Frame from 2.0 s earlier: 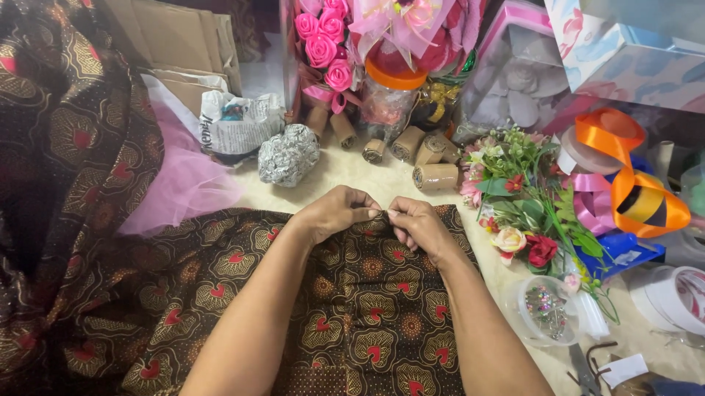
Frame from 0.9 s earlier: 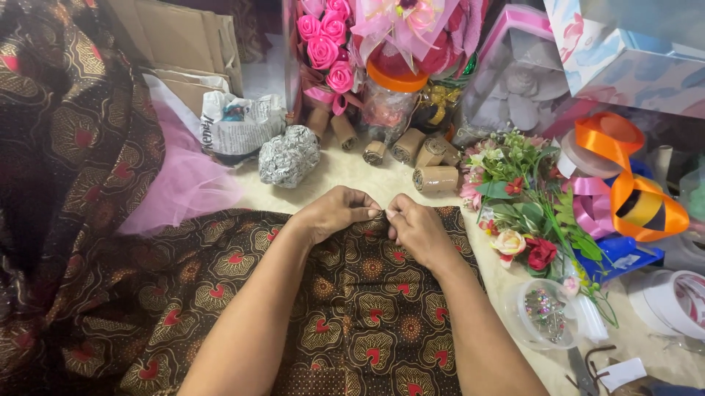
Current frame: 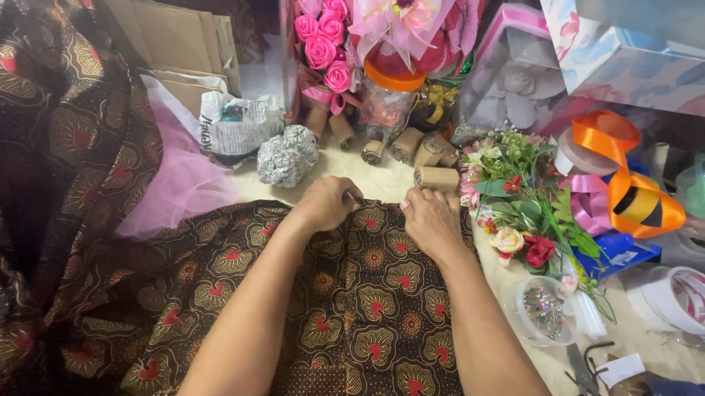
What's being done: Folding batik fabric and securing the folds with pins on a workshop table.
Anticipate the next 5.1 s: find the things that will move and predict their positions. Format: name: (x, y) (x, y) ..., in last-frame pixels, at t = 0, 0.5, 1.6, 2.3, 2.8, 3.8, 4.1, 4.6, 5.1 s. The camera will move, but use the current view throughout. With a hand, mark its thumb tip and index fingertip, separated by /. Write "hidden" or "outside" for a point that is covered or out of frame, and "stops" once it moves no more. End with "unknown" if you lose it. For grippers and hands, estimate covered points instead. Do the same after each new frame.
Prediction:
brown batik fabric with red and gold pattern: (328, 295) (284, 278) (317, 299) (310, 282) (296, 294) (268, 325) (268, 342) (283, 346) (286, 339)
round clear plastic tub of pins: (543, 309) (543, 309) (538, 321) (688, 336) (633, 319) (644, 341) stops
left hand: (357, 206)/(359, 199) (410, 242)/(407, 222) (448, 302)/(411, 234) (437, 296)/(410, 228) (437, 297)/(411, 229) (427, 283)/(413, 232) (413, 369)/(417, 342) outside outside
right hand: (408, 204)/(408, 208) (401, 200)/(410, 200) (508, 330)/(533, 280) (654, 342)/(698, 297) (613, 308)/(643, 285) outside outside outside outside

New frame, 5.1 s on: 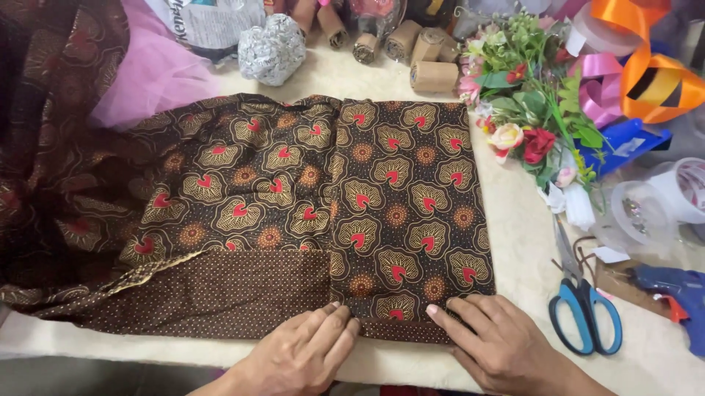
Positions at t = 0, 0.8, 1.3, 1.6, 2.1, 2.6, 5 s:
brown batik fabric with red and gold pattern: (270, 215) (275, 215) (278, 213) (278, 212) (278, 210) (277, 209) (323, 133)
left hand: (347, 342)/(357, 321) (346, 323)/(353, 304) (339, 322)/(353, 299) (331, 318)/(347, 301) (348, 310)/(345, 299) (346, 305)/(346, 294) (11, 52)/(35, 60)
right hand: (445, 343)/(433, 308) (460, 347)/(456, 309) (474, 314)/(468, 308) (473, 298)/(474, 299) (477, 303)/(478, 302) (479, 301)/(478, 301) unknown

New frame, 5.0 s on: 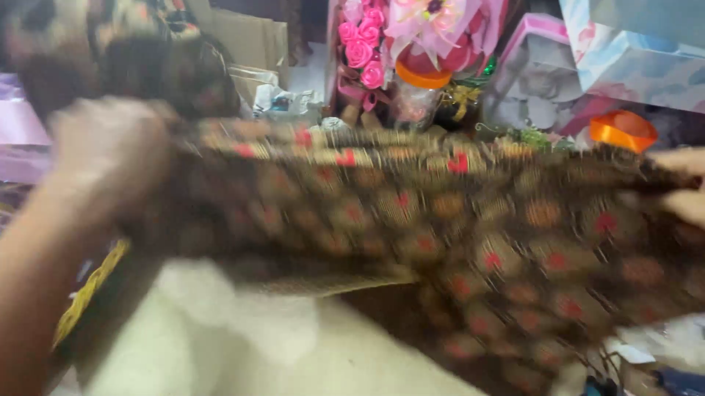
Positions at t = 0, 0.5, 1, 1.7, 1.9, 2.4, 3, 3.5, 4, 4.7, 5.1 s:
brown batik fabric with red and gold pattern: (363, 215) (317, 276) (337, 291) (306, 275) (308, 273) (301, 271) (293, 271) (300, 275) (305, 278) (305, 292) (309, 293)

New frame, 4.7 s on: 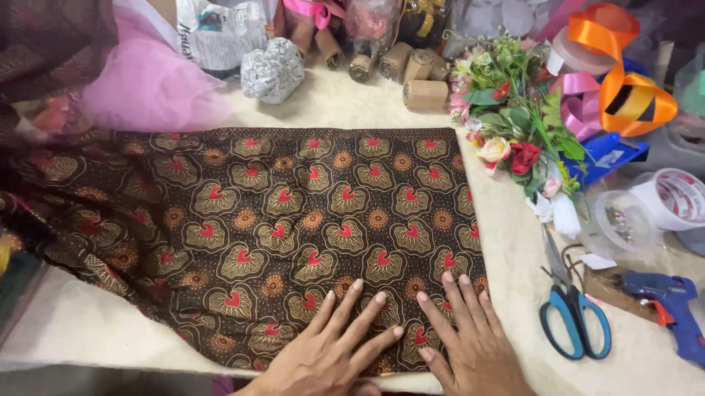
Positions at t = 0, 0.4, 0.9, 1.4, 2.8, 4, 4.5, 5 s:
left hand: (384, 394)/(400, 330) (373, 376)/(392, 345) (367, 366)/(378, 352) (367, 358)/(367, 350) (380, 343)/(396, 322) (348, 348)/(367, 322) (356, 338)/(355, 316) (357, 338)/(350, 316)
right hand: (422, 350)/(420, 295) (452, 367)/(435, 327) (469, 361)/(444, 333) (477, 361)/(460, 338) (474, 333)/(479, 326) (459, 386)/(457, 326) (471, 326)/(471, 316) (482, 332)/(494, 297)

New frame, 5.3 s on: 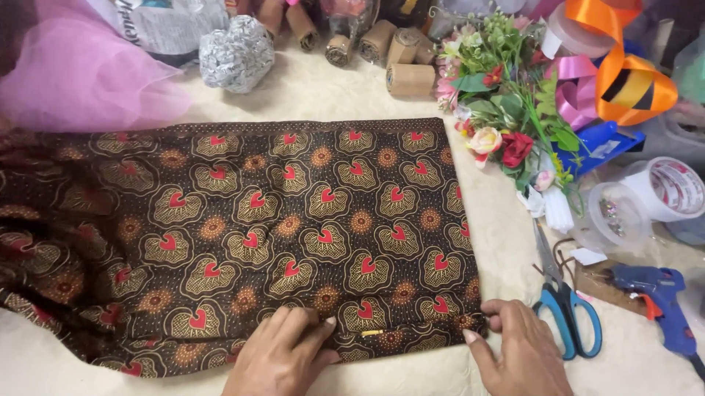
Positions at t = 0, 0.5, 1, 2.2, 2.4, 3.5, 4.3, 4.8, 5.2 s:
brown batik fabric with red and gold pattern: (256, 240) (255, 240) (258, 243) (261, 245) (260, 245) (258, 245) (234, 249) (308, 286) (292, 255)
left hand: (337, 358)/(330, 320) (336, 356)/(328, 315) (341, 361)/(326, 310) (331, 358)/(330, 312) (331, 357)/(329, 314) (341, 350)/(354, 327) (296, 346)/(337, 305) (342, 144)/(316, 153) (326, 153)/(327, 145)
right hand: (471, 335)/(485, 312) (477, 334)/(489, 289) (479, 342)/(467, 307) (476, 346)/(461, 306) (484, 349)/(465, 311) (467, 345)/(456, 316) (523, 338)/(494, 309) (546, 182)/(496, 178) (418, 168)/(419, 157)

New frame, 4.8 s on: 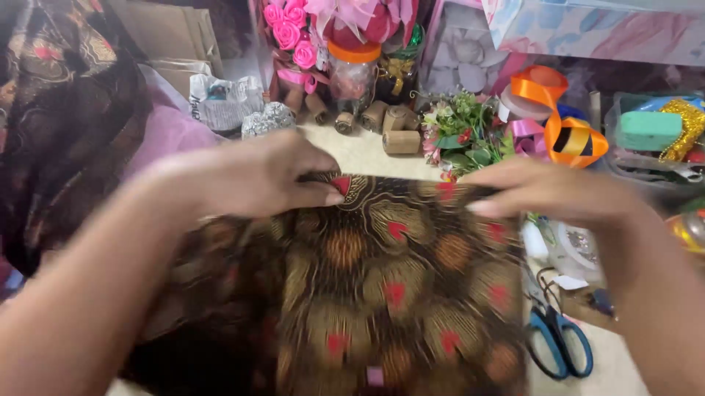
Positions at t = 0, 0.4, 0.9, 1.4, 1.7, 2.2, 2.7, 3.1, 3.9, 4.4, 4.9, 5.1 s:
brown batik fabric with red and gold pattern: (319, 286) (305, 287) (304, 283) (306, 287) (305, 288) (309, 288) (317, 294) (316, 310) (310, 294) (306, 282) (318, 171) (333, 148)
left hand: (343, 181)/(325, 189) (334, 200)/(335, 194) (335, 202)/(346, 195) (338, 203)/(345, 203) (335, 214)/(343, 214) (347, 234)/(343, 223) (372, 267)/(365, 220) (378, 253)/(368, 212) (356, 224)/(351, 223) (344, 221)/(342, 212) (322, 101)/(317, 81) (310, 183)/(326, 146)
right hand: (487, 203)/(457, 205) (410, 211)/(411, 202) (393, 204)/(389, 201) (427, 209)/(424, 214) (427, 217)/(426, 219) (440, 218)/(422, 214) (467, 214)/(446, 194) (382, 257)/(384, 214) (409, 228)/(407, 222) (414, 220)/(412, 213) (470, 115)/(449, 109) (490, 201)/(466, 173)

